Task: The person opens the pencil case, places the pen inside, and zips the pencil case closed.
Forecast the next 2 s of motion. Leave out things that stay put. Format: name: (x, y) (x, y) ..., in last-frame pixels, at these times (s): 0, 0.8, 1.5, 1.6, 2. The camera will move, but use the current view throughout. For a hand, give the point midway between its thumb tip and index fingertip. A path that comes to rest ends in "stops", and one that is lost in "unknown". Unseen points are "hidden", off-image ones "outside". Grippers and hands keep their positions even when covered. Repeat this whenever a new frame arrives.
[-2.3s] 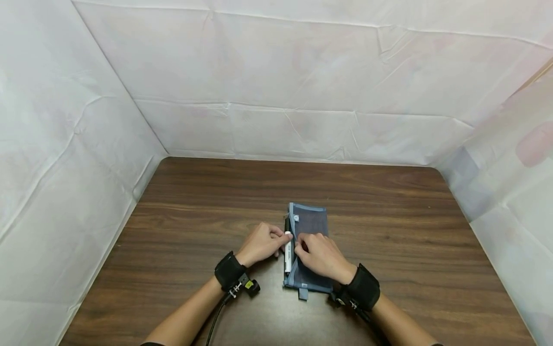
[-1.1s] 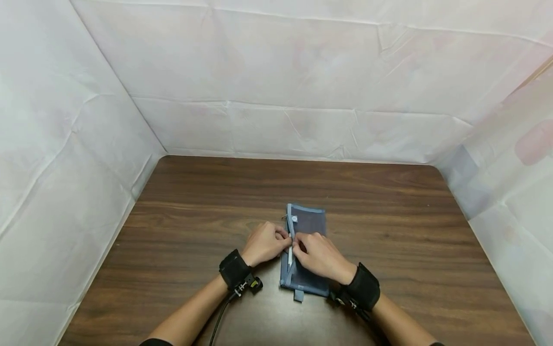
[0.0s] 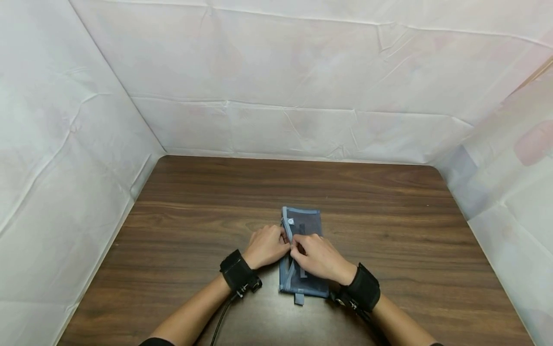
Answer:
left hand: (286, 246) (282, 218) stops
right hand: (292, 255) (291, 254) (292, 255) (292, 255) (291, 240)

